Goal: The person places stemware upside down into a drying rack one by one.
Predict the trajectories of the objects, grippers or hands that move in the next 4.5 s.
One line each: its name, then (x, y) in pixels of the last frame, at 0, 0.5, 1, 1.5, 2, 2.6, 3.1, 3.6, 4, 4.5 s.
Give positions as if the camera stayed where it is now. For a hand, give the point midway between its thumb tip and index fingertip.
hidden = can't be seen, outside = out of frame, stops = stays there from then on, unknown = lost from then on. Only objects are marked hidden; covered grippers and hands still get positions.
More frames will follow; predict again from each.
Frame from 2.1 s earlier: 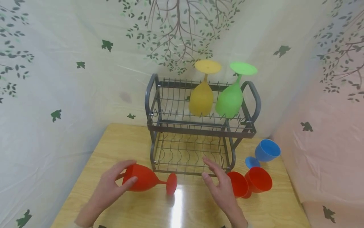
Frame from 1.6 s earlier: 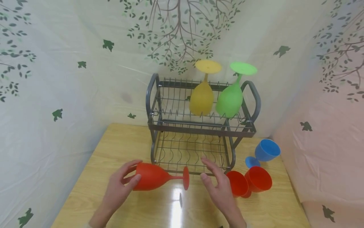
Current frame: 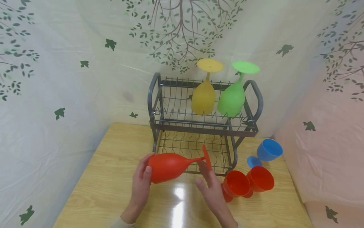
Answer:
red plastic wine glass: (175, 166) (182, 170) (184, 170) (185, 169) (189, 168) (195, 162) (197, 159) (200, 155) (201, 149) (200, 139)
left hand: (153, 159) (160, 162) (163, 164) (164, 163) (160, 158) (151, 144) (155, 135) (157, 133) stops
right hand: (198, 166) (193, 168) (192, 167) (192, 166) (196, 165) (201, 159) (203, 156) (206, 152) (209, 145) (209, 135)

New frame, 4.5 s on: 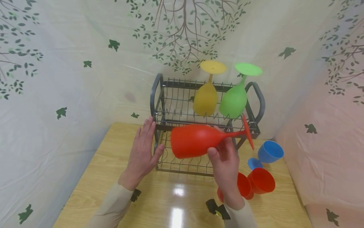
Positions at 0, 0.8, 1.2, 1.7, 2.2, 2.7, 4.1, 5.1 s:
red plastic wine glass: (203, 140) (204, 108) (203, 95) (198, 87) (188, 84) (180, 87) (176, 93) (177, 92)
right hand: (212, 136) (212, 106) (210, 92) (201, 84) (188, 82) (179, 85) (180, 88) (215, 119)

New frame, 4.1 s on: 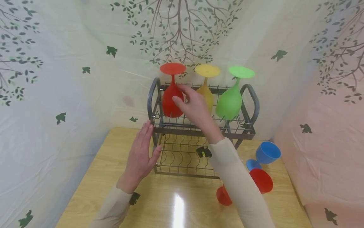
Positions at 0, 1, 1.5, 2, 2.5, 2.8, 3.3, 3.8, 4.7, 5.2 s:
red plastic wine glass: (262, 181) (262, 181) (262, 181) (262, 181) (262, 181) (262, 181) (262, 181) (256, 173) (258, 173) (265, 168)
left hand: (156, 135) (158, 137) (156, 144) (153, 150) (153, 158) (156, 161) (157, 166) (158, 170) (162, 179) (163, 176)
right hand: (176, 91) (210, 120) (229, 139) (244, 152) (260, 159) (268, 165) (269, 176) (264, 179) (270, 180) (279, 176)

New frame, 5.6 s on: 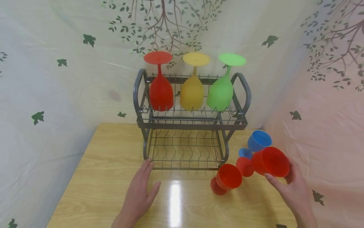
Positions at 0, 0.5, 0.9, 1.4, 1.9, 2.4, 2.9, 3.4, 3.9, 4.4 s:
red plastic wine glass: (266, 163) (262, 158) (255, 153) (232, 152) (209, 152) (194, 155) (184, 158) (180, 159) (178, 158) (177, 159)
left hand: (157, 172) (160, 170) (166, 167) (173, 164) (173, 165) (177, 161) (185, 161) (186, 160) (184, 160) (183, 160)
right hand: (273, 162) (273, 158) (266, 155) (245, 153) (224, 154) (212, 155) (201, 157) (197, 157) (199, 154) (195, 154)

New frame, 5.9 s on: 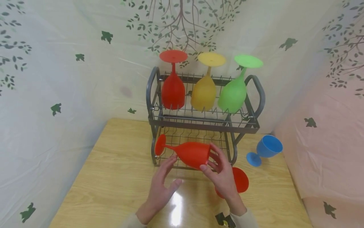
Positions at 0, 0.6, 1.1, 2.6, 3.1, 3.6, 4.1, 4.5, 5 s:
red plastic wine glass: (189, 153) (185, 154) (183, 155) (174, 150) (172, 147) stops
left hand: (180, 169) (181, 155) (181, 154) (174, 152) (173, 148) (173, 146) (171, 146) (167, 154) (169, 162)
right hand: (206, 154) (203, 155) (201, 155) (214, 160) (213, 161) (214, 161) (215, 162) (228, 166) (241, 171)

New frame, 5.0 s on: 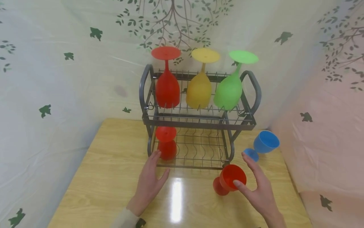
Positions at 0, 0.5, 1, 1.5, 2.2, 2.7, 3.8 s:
red plastic wine glass: (230, 180) (230, 180) (230, 180) (230, 180) (230, 180) (229, 180) (220, 176)
left hand: (165, 162) (165, 165) (163, 167) (163, 167) (163, 167) (163, 169) (167, 169)
right hand: (238, 168) (229, 172) (224, 174) (233, 172) (239, 181) (232, 180) (220, 173)

